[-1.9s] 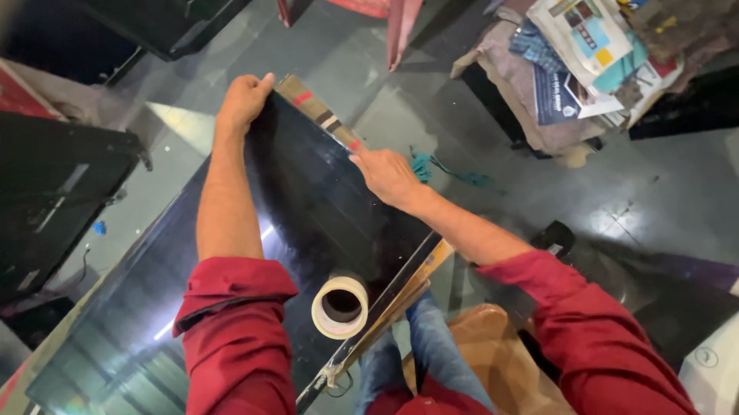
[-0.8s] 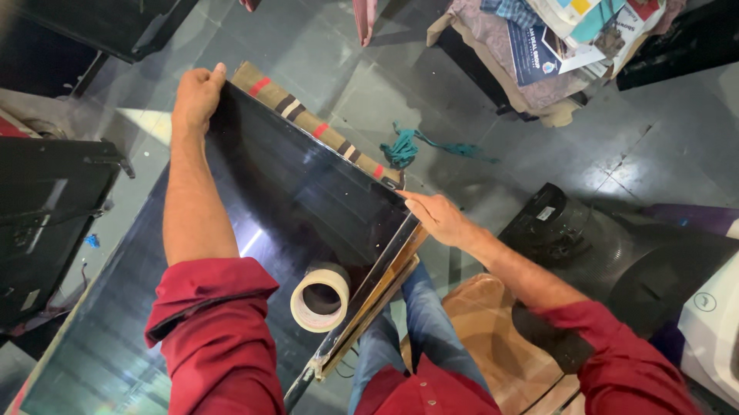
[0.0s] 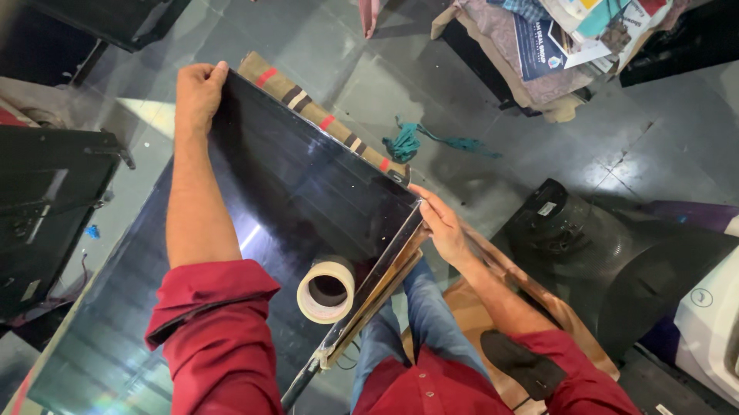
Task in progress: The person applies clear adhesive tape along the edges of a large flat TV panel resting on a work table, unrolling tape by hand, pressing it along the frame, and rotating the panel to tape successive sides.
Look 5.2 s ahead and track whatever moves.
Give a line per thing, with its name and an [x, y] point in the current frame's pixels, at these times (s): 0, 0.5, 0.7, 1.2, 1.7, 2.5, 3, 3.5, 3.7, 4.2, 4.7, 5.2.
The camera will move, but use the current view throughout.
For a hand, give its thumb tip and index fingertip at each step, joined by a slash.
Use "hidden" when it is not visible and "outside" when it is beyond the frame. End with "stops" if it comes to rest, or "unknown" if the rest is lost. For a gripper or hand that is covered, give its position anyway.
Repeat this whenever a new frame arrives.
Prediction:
roll of clear adhesive tape: [326, 290] [326, 290] [326, 290] [326, 290] [328, 284] [330, 267] [325, 280] [244, 365] outside outside outside [78, 412]
left hand: [229, 53]/[228, 76] [212, 75]/[203, 102] [145, 145]/[150, 161] outside [384, 300]/[354, 297] [355, 267]/[321, 269] [354, 297]/[305, 298] [245, 396]/[237, 394] outside outside outside outside
right hand: [423, 206]/[412, 191] [435, 199]/[428, 191] [435, 193]/[432, 191] [446, 197]/[457, 206] [342, 219]/[307, 222] [327, 232]/[320, 232] [328, 272]/[322, 266] [212, 378]/[209, 369] outside outside outside outside

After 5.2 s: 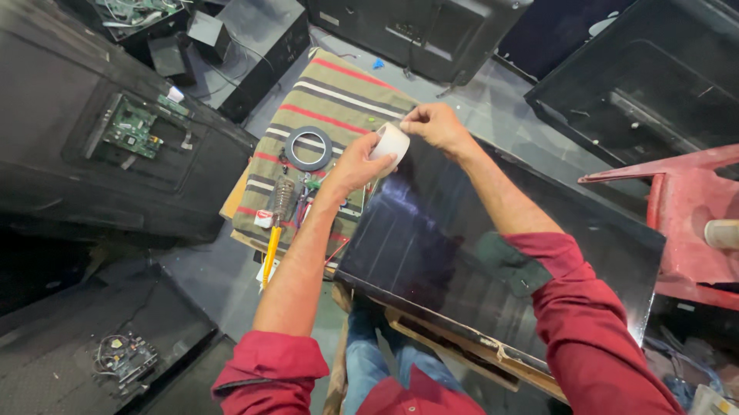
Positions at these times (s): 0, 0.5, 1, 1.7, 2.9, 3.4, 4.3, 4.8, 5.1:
roll of clear adhesive tape: [389, 146] [364, 177] [367, 217] [352, 242] [362, 243] stops
left hand: [398, 153]/[394, 143] [374, 170]/[358, 169] [376, 195]/[358, 182] [362, 222]/[353, 208] [372, 216]/[357, 203] [371, 214]/[356, 203] [368, 228]/[352, 208] stops
right hand: [400, 124]/[400, 122] [418, 98]/[421, 95] [408, 106]/[409, 103] [416, 100]/[415, 90] [415, 102]/[419, 73] [411, 101]/[418, 78] [411, 103]/[420, 96] [411, 108]/[435, 89] [410, 110]/[436, 90]

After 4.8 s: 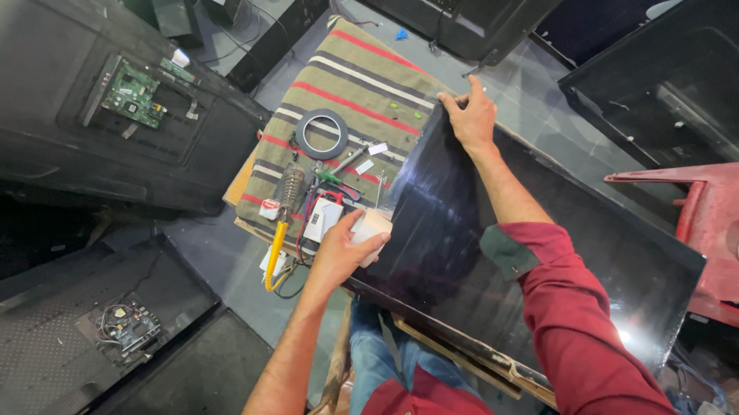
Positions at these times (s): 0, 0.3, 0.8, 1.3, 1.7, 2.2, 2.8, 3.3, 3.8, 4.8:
roll of clear adhesive tape: [369, 235] [370, 239] [367, 237] [368, 240] [368, 239] [367, 241] [366, 243] [369, 244] [355, 273] [336, 308]
left hand: [385, 237]/[364, 210] [387, 237]/[368, 213] [380, 238]/[363, 211] [380, 236]/[361, 209] [381, 236]/[362, 210] [378, 240]/[360, 215] [377, 242]/[360, 218] [378, 244]/[362, 220] [363, 266]/[345, 242] [340, 302]/[331, 283]
right hand: [440, 96]/[469, 75] [438, 98]/[470, 76] [433, 104]/[477, 76] [422, 126]/[464, 97] [416, 140]/[457, 109] [414, 144]/[457, 110] [416, 142]/[457, 109] [398, 180]/[434, 143] stops

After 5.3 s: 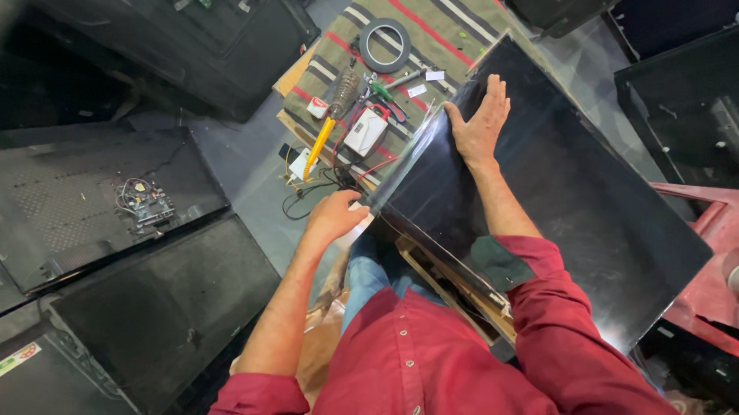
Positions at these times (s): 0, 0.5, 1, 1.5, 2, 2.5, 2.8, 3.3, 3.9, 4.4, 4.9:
left hand: [366, 211]/[356, 196] [370, 211]/[358, 200] [366, 211]/[355, 198] [366, 214]/[360, 193] [365, 213]/[362, 197] [366, 209]/[368, 195] [376, 203]/[371, 199] stops
right hand: [445, 105]/[494, 74] [446, 103]/[495, 72] [445, 104]/[495, 73] [446, 105]/[495, 74] [447, 105]/[496, 74] [446, 103]/[496, 72] [443, 107]/[492, 76] [389, 184]/[428, 146] [384, 187]/[425, 146] [393, 175]/[445, 122] [429, 136]/[476, 98]

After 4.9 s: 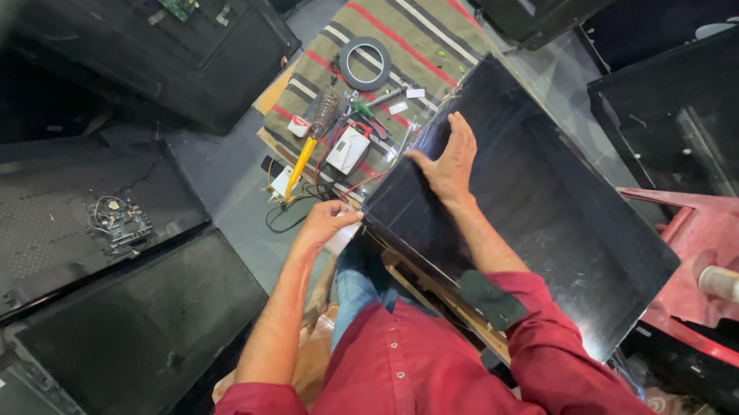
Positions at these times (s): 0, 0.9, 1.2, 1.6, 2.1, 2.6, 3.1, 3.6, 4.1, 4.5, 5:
roll of clear adhesive tape: [342, 233] [343, 233] [343, 233] [342, 232] [338, 233] [305, 228] [305, 221] [310, 221] [330, 229] [339, 233] [342, 236]
small metal cutting blade: hidden hidden hidden hidden hidden hidden hidden hidden [512, 383] [395, 255] [362, 213]
left hand: [359, 216]/[355, 216] [361, 216]/[356, 216] [360, 216]/[355, 216] [359, 217]/[355, 217] [354, 218]/[350, 218] [317, 211]/[313, 209] [318, 193]/[317, 196] [319, 203]/[323, 197] [345, 215]/[346, 209] [357, 217]/[358, 211] [362, 211]/[362, 212]
right hand: [410, 152]/[454, 116] [426, 137]/[445, 139] [418, 156]/[436, 156] [430, 137]/[452, 139] [468, 73]/[493, 83] [622, 234]/[612, 244] [564, 401]/[561, 406] [527, 372]/[526, 377] [514, 370]/[513, 370] [388, 254]/[392, 250] [361, 214]/[363, 208]

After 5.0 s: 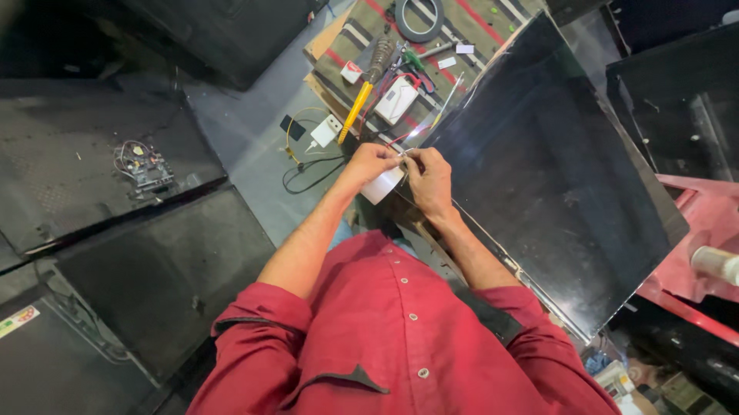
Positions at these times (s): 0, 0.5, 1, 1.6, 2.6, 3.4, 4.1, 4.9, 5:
roll of clear adhesive tape: [381, 182] [382, 183] [382, 183] [382, 185] [383, 190] [381, 198] [332, 19] [340, 17] [342, 13]
small metal cutting blade: [408, 158] [401, 157] [400, 158] [408, 163] [408, 170] [418, 108] [427, 45] hidden hidden
left hand: [404, 158]/[402, 161] [401, 157]/[400, 158] [400, 157]/[397, 159] [401, 160]/[398, 160] [395, 162]/[394, 163] [386, 169]/[384, 169] [368, 14]/[360, 4] [379, 6]/outside outside
right hand: [407, 158]/[409, 153] [400, 159]/[402, 156] [400, 158]/[401, 155] [407, 166]/[408, 161] [411, 176]/[411, 173] [408, 174]/[409, 169] [429, 40]/[432, 37] [416, 45]/[417, 42] [421, 46]/[420, 44]

